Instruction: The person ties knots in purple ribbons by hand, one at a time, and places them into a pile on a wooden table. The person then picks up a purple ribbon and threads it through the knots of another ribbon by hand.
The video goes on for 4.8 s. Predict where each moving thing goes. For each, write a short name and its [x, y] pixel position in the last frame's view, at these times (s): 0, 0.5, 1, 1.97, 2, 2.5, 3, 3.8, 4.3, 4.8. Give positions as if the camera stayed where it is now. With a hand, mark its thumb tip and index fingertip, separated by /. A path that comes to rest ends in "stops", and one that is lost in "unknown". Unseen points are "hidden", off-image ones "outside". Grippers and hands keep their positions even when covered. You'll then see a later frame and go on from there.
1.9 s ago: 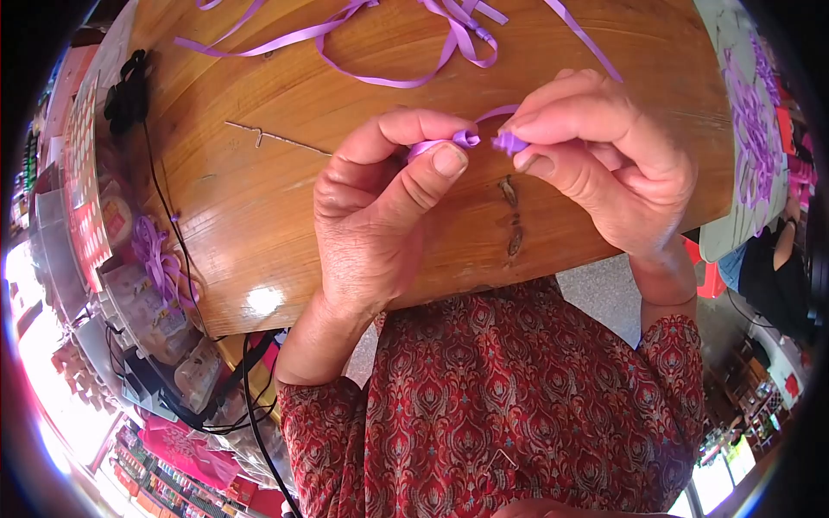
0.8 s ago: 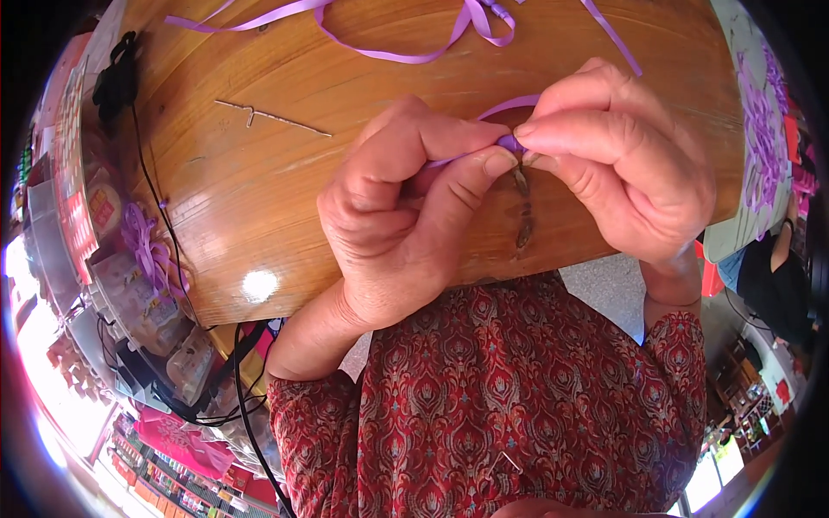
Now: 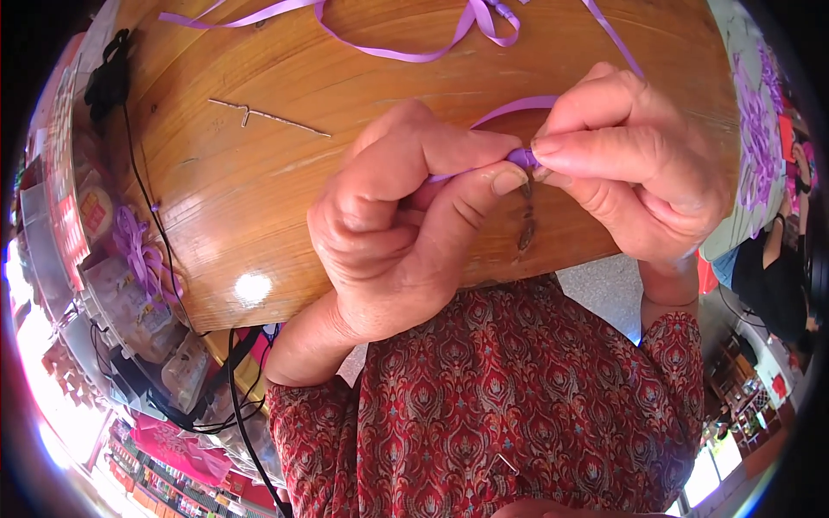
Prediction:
purple ribbon with bead: [522, 158] [524, 163] [526, 167] [549, 173] [552, 177] [554, 194] [550, 209] [566, 189] [554, 165] [564, 205]
left hand: [497, 175]/[503, 148] [498, 181]/[498, 157] [503, 179]/[511, 162] [520, 176]/[522, 155] [523, 182]/[526, 159] [526, 196]/[537, 162] [521, 208]/[532, 182] [531, 183]/[565, 160] [545, 196]/[545, 165] [549, 217]/[548, 185]
right hand: [556, 175]/[554, 149] [542, 182]/[547, 150] [552, 180]/[554, 152] [563, 203]/[542, 144] [566, 206]/[544, 147] [555, 216]/[527, 166] [544, 228]/[529, 173] [569, 230]/[551, 148] [573, 196]/[580, 143] [577, 227]/[579, 176]

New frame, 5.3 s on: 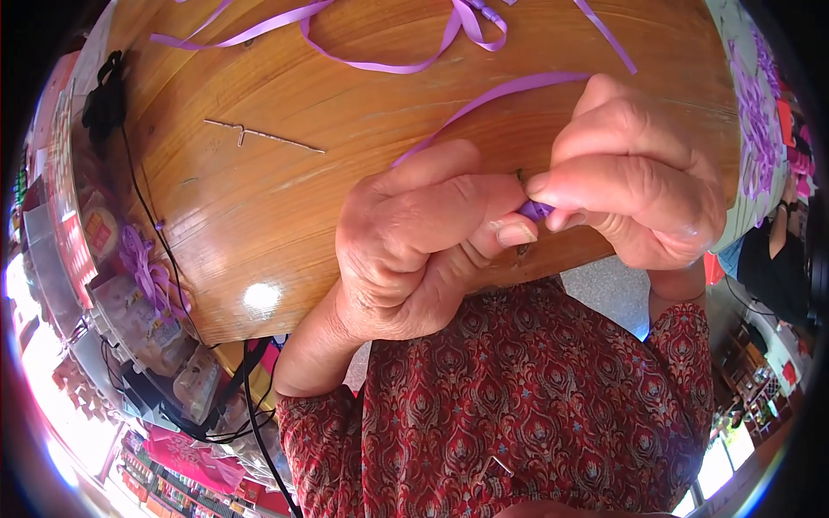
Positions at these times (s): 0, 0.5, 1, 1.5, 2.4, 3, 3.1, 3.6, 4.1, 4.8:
purple ribbon with bead: [535, 210] [523, 192] [519, 153] [516, 143] [489, 81] [718, 93] [747, 94] hidden hidden hidden
purple ribbon with bead: [488, 14] [488, 14] [488, 14] [488, 14] [488, 14] [488, 14] [488, 14] [488, 14] outside [378, 203]
left hand: [529, 225]/[519, 201] [522, 211]/[520, 210] [479, 160]/[525, 178] [466, 149]/[504, 126] [444, 102]/[439, 67] [327, 81]/[338, 74] [332, 82]/[342, 75] [325, 83]/[334, 76] [320, 79]/[343, 82] [449, 139]/[445, 82]
right hand: [551, 228]/[544, 179] [533, 219]/[524, 168] [543, 204]/[513, 118] [544, 169]/[529, 120] [556, 73]/[537, 60] unknown

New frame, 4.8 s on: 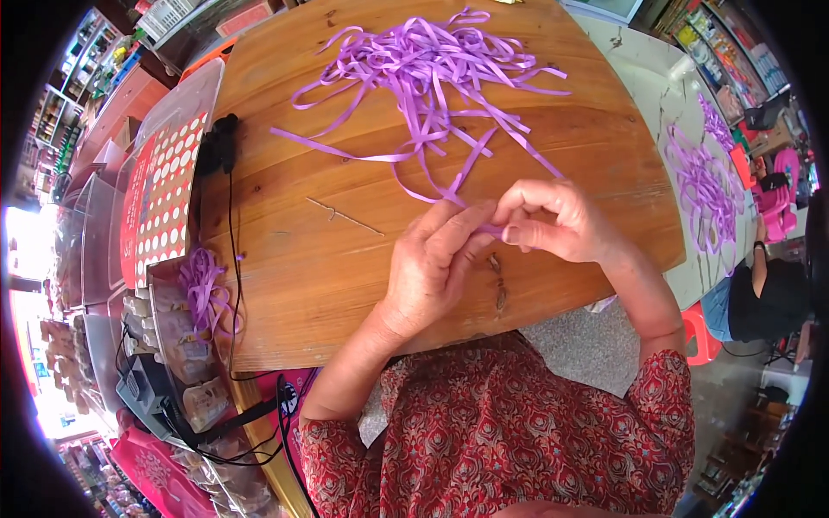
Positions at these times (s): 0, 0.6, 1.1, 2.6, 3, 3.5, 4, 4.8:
purple ribbon with bead: [484, 229] [481, 186] [501, 176] [506, 194] [510, 193] [538, 194] [519, 196] [460, 198]
left hand: [486, 241]/[487, 205] [483, 203]/[477, 173] [394, 191]/[397, 173] [505, 202]/[505, 196] [505, 203]/[505, 198] [515, 209]/[517, 197] [518, 213]/[517, 198] [509, 212]/[508, 210]
right hand: [504, 240]/[502, 226] [508, 209]/[502, 195] [545, 189]/[538, 177] [555, 191]/[550, 164] [538, 215]/[533, 195] [545, 220]/[532, 212] [528, 211]/[521, 194] [531, 224]/[521, 199]

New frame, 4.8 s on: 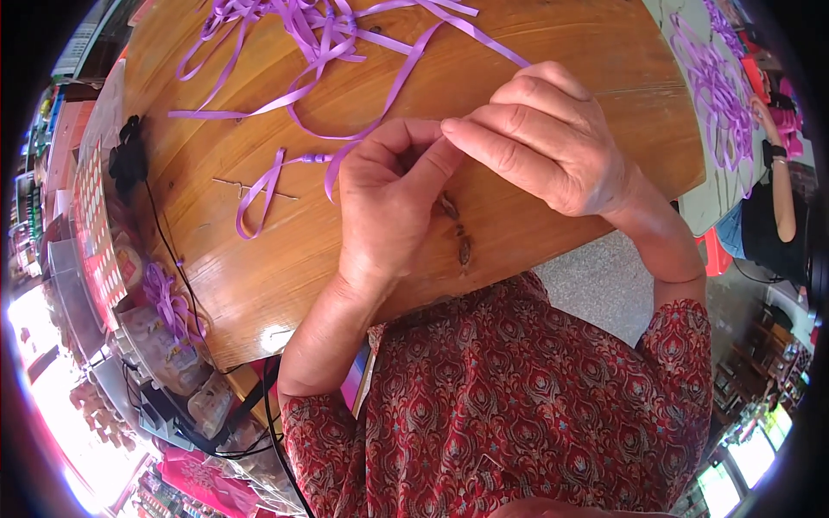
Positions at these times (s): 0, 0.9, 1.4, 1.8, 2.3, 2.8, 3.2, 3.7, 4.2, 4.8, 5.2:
purple ribbon with bead: [337, 161] [452, 128] [453, 129] [444, 123] [451, 126] [455, 133] [450, 127] [462, 129] [472, 137] [470, 144] [466, 140]
left hand: [453, 140]/[452, 135] [461, 142]/[454, 125] [438, 140]/[449, 121] [433, 137]/[441, 115] [438, 137]/[450, 120] [428, 135]/[450, 129] [429, 127]/[447, 121] [466, 149]/[462, 118] [467, 155]/[472, 138] [461, 158]/[466, 157] [450, 148]/[456, 158]
right hand: [490, 153]/[463, 122] [482, 124]/[481, 126] [478, 126]/[468, 124] [479, 135]/[470, 113] [478, 136]/[470, 116] [484, 133]/[474, 119] [488, 127]/[472, 104] [501, 118]/[497, 109] [495, 148]/[472, 93] [498, 141]/[498, 125] [511, 134]/[508, 121]

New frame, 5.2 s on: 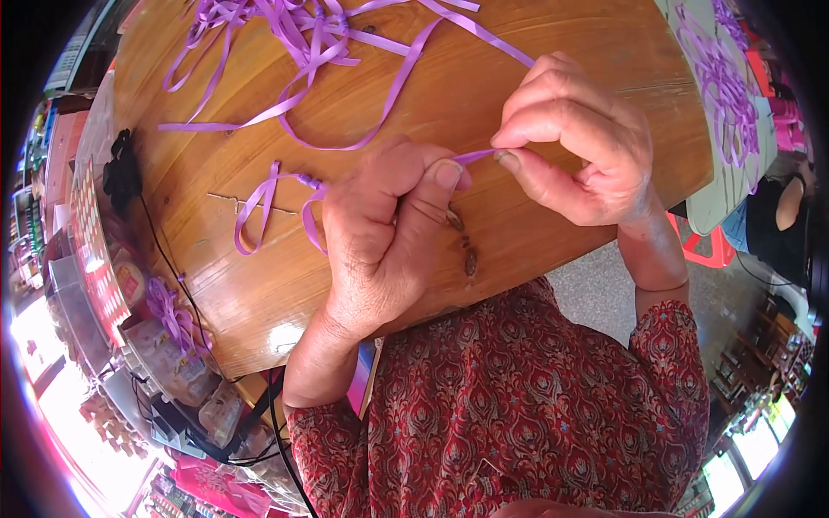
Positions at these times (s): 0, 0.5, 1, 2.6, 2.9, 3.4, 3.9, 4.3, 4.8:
purple ribbon with bead: [466, 158] [456, 146] [474, 156] [414, 170] [406, 126] [289, 212] [291, 206] [290, 208] [284, 206]
left hand: [449, 167]/[456, 177] [430, 155]/[443, 170] [454, 165]/[465, 176] [453, 150]/[432, 81] [343, 160]/[339, 157] [468, 136]/[486, 113] [437, 136]/[436, 123] [425, 129]/[424, 122] [459, 160]/[454, 149]
right hand: [514, 150]/[511, 140] [500, 165]/[492, 102] [504, 154]/[505, 129] [488, 131]/[466, 113] [560, 96]/[547, 77] [489, 148]/[493, 118] [553, 88]/[545, 68] [514, 172]/[505, 112] [510, 195]/[504, 181]

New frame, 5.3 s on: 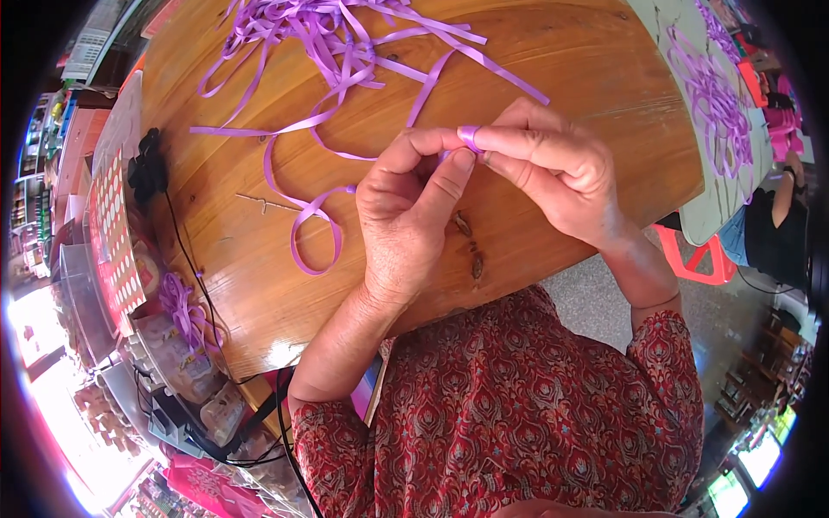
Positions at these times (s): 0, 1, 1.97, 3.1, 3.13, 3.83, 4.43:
purple ribbon with bead: [317, 205] [317, 205] [315, 206] [334, 216] [334, 215] [333, 209] [333, 203]
left hand: [465, 159]/[466, 137] [455, 157]/[458, 146] [453, 150]/[455, 143] [451, 160]/[462, 150] [454, 163]/[464, 150] [466, 176]/[466, 157] [471, 172]/[483, 159]
right hand: [492, 164]/[470, 138] [491, 171]/[464, 142] [476, 155]/[480, 139] [490, 153]/[485, 149] [493, 152]/[487, 150] [506, 146]/[500, 142] [494, 193]/[472, 150]

